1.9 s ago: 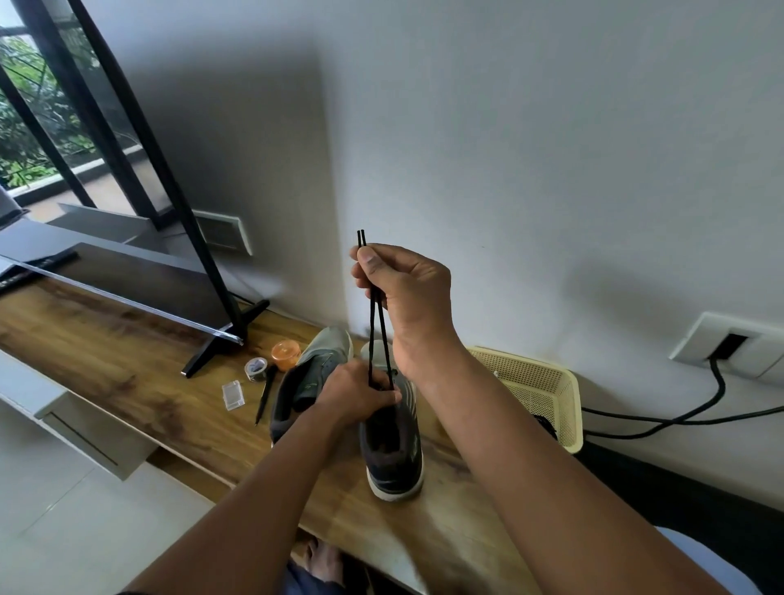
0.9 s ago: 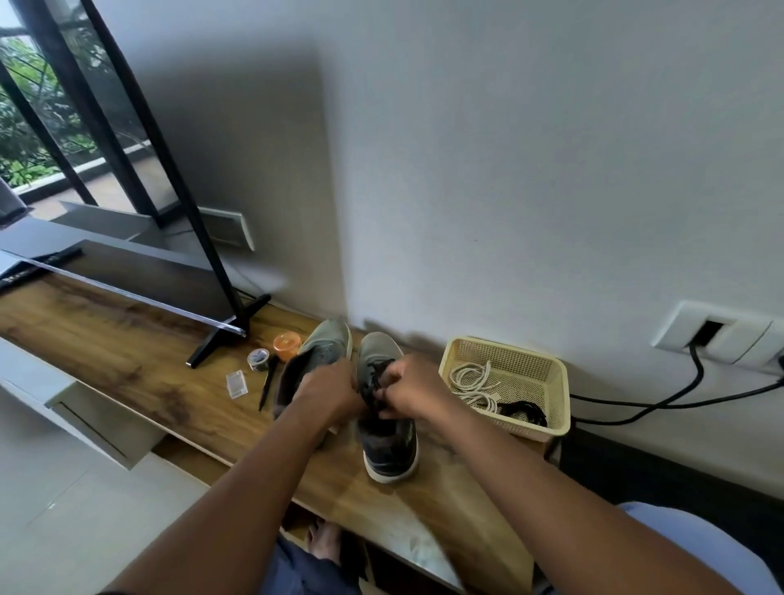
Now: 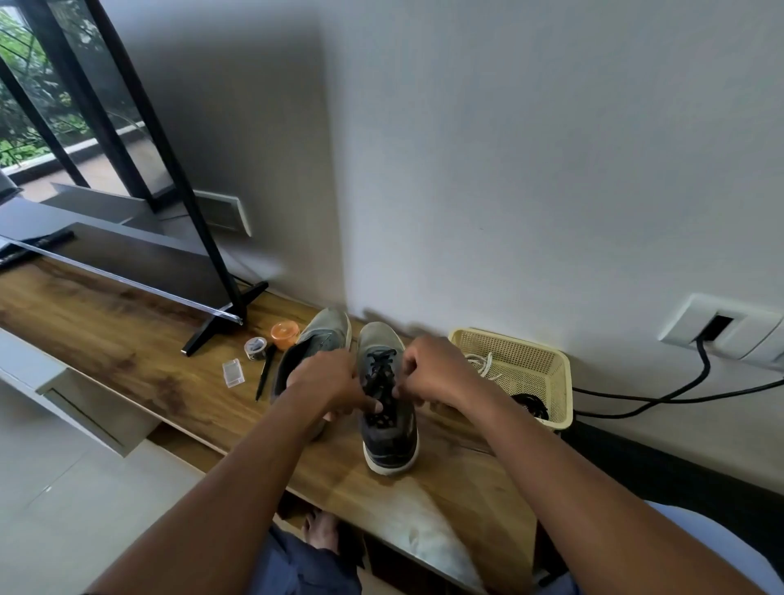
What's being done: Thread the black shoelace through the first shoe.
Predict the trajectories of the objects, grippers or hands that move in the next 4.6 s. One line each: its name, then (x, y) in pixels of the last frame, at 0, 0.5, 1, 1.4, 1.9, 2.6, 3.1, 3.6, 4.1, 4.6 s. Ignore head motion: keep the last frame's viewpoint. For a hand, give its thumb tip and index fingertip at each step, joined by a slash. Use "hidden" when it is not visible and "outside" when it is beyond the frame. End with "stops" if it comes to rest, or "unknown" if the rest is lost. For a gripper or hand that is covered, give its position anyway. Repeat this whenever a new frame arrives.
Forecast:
left hand: (377, 404)/(350, 400) (374, 381)/(371, 377) (366, 389)/(364, 374) (361, 394)/(365, 375) (360, 394)/(362, 370) (360, 385)/(358, 377) (378, 377)/(376, 364) (376, 377)/(379, 366) (366, 382)/(369, 362) (372, 390)/(364, 365)
right hand: (404, 392)/(407, 392) (388, 385)/(398, 373) (378, 386)/(388, 390) (385, 389)/(375, 375) (383, 384)/(377, 381) (395, 368)/(401, 372) (391, 383)/(394, 366) (394, 402)/(404, 366) (399, 385)/(401, 378) (390, 382)/(401, 366)

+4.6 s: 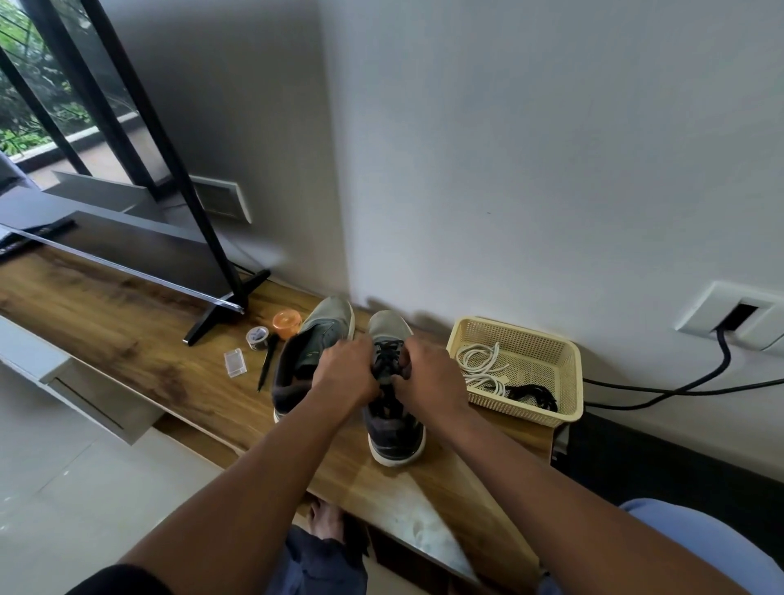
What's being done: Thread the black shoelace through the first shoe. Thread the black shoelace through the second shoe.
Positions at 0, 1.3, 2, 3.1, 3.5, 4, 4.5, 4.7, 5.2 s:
grey sneaker: (390, 393) (392, 373) (394, 363) stops
grey sneaker: (310, 355) (310, 355) (309, 361) (340, 415) stops
black shoelace: (388, 361) (392, 344) (389, 337) stops
black shoelace: (530, 396) (530, 396) (530, 396) (530, 396) (530, 396) (532, 387) (443, 299) (392, 296) (354, 323)
left hand: (376, 381)/(367, 356) (377, 358)/(375, 346) (304, 398)/(293, 387) (420, 379)/(427, 361) (482, 427)/(481, 394) (480, 425)/(473, 402) (406, 330)/(407, 300) (375, 323)/(373, 306) (269, 305)/(286, 317)
right hand: (394, 373)/(405, 356) (398, 358)/(400, 354) (310, 405)/(312, 397) (466, 338)/(460, 331) (543, 368)/(530, 365) (552, 363)/(541, 363) (455, 291)/(459, 283) (405, 289)/(412, 283) (367, 330)/(371, 320)

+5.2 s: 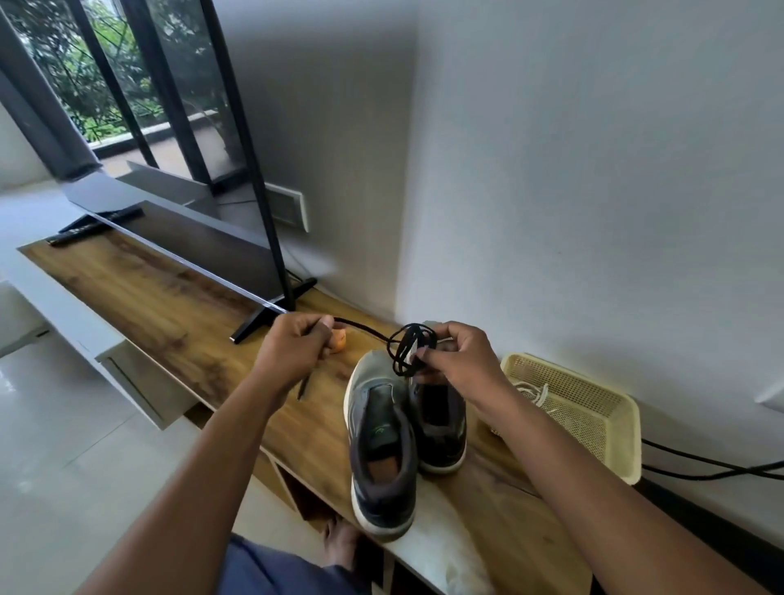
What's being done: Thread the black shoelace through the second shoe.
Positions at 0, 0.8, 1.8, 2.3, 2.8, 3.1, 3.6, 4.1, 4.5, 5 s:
black shoelace: (408, 347) (380, 356) (393, 357) (387, 360) (374, 362) stops
left hand: (327, 318)/(342, 333) (254, 289)/(256, 281) (380, 389)/(381, 390) (378, 390)/(378, 392) (359, 393)/(358, 398) (365, 391)/(366, 393) (366, 388)/(362, 394) (371, 387)/(370, 389) (364, 384)/(360, 392) (369, 386)/(369, 392)
right hand: (419, 356)/(424, 346) (453, 350)/(443, 338) (406, 396)/(409, 399) (402, 391)/(408, 390) (369, 425)/(368, 396) (379, 401)/(381, 394) (386, 388)/(389, 396) (391, 397)/(380, 398) (387, 396)/(380, 391) (387, 392)/(380, 387)

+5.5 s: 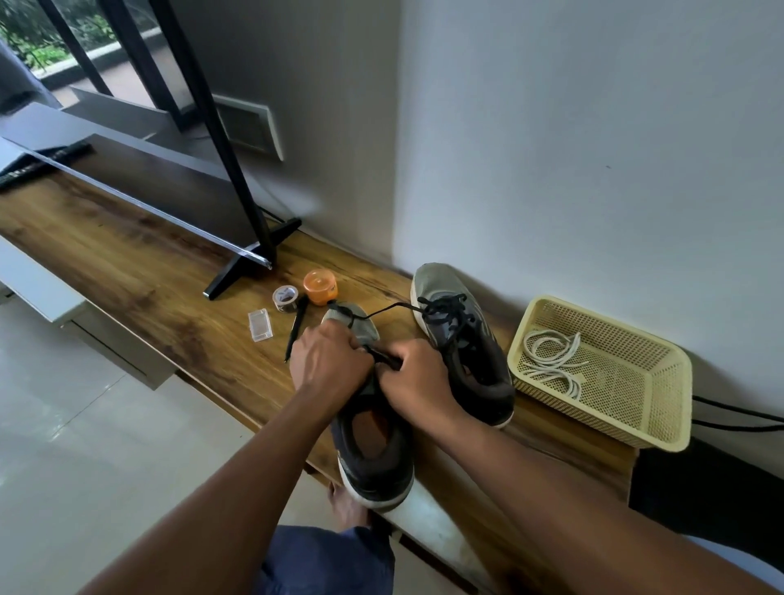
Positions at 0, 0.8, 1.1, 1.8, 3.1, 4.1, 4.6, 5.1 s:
black shoelace: (369, 315) (375, 313) (374, 314) (373, 315) (373, 315) (378, 310) (376, 309) (387, 310)
left hand: (359, 348)/(358, 352) (352, 348)/(356, 351) (358, 346)/(355, 349) (356, 348)/(351, 352) (359, 346)/(355, 353) (363, 349)/(368, 358) (370, 361)/(368, 344) (386, 376)/(388, 334)
right hand: (377, 363)/(368, 350) (357, 376)/(366, 378) (357, 377)/(368, 385) (363, 383)/(365, 389) (390, 362)/(369, 350) (381, 341)/(380, 346) (383, 332)/(387, 352) (393, 323)/(399, 326)

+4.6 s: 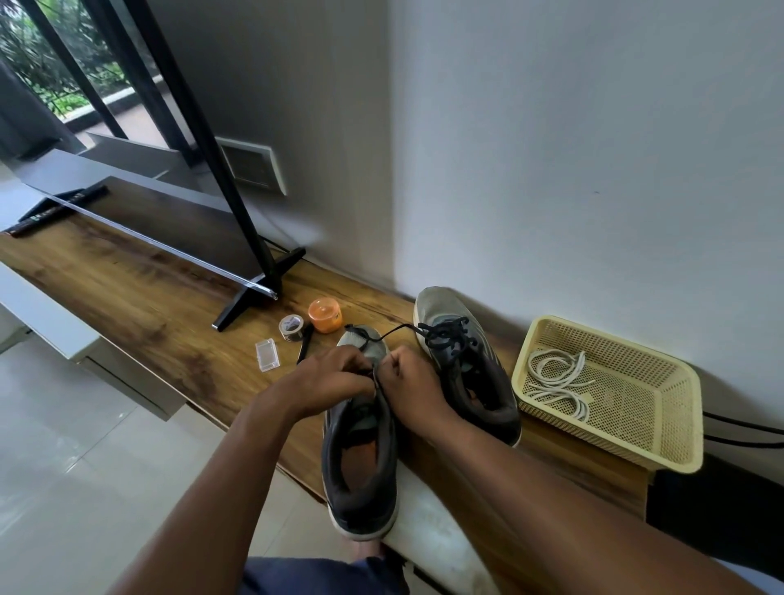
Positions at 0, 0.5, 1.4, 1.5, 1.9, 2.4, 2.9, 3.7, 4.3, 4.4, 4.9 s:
grey sneaker: (359, 433) (359, 434) (369, 437) (369, 438) (370, 440) (370, 442) (368, 440) (377, 438) stops
black shoelace: (379, 337) (389, 338) (400, 340) (400, 340) (421, 332) (427, 387) (428, 431) (416, 392) (413, 380) (412, 379) (390, 343)
left hand: (373, 390)/(372, 372) (389, 405)/(392, 361) (392, 414)/(396, 375) (394, 414)/(396, 373) (400, 416)/(396, 370) (405, 415)/(392, 334) (400, 414)/(398, 361) (387, 410)/(382, 338) (381, 345)/(374, 342) (373, 340)/(372, 344) (376, 311)/(379, 316)
right hand: (386, 359)/(391, 379) (395, 351)/(401, 354) (407, 381)/(410, 384) (409, 379)/(417, 382) (462, 204)/(472, 220) (447, 378)/(469, 383) (408, 377)/(408, 374) (407, 345)/(419, 359) (437, 338)/(424, 348) (446, 332)/(430, 333) (390, 335)/(389, 321)

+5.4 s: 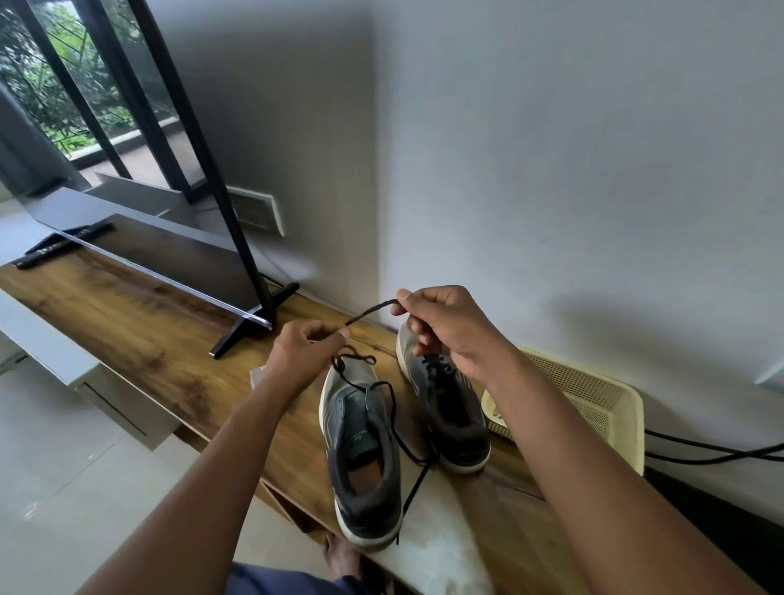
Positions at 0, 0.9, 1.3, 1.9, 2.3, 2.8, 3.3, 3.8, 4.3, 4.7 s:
black shoelace: (365, 374) (400, 440) (359, 372) (363, 372) (364, 372) (363, 370) (368, 365) (337, 382) (357, 385) (315, 345)
left hand: (347, 331)/(350, 332) (350, 397)/(332, 395) (345, 401)/(344, 404) (339, 403)/(348, 398) (341, 404)/(351, 398) (345, 395)/(347, 395) (338, 383)/(341, 389) (289, 293)/(302, 297) (335, 389)/(328, 410) (252, 261)/(262, 293)
right hand: (402, 297)/(395, 314) (351, 379)/(339, 369) (353, 399)/(352, 396) (362, 402)/(371, 412) (358, 399)/(368, 414) (357, 396)/(361, 404) (346, 389)/(353, 384) (353, 400)/(360, 388) (339, 400)/(353, 389) (343, 412)/(364, 387)

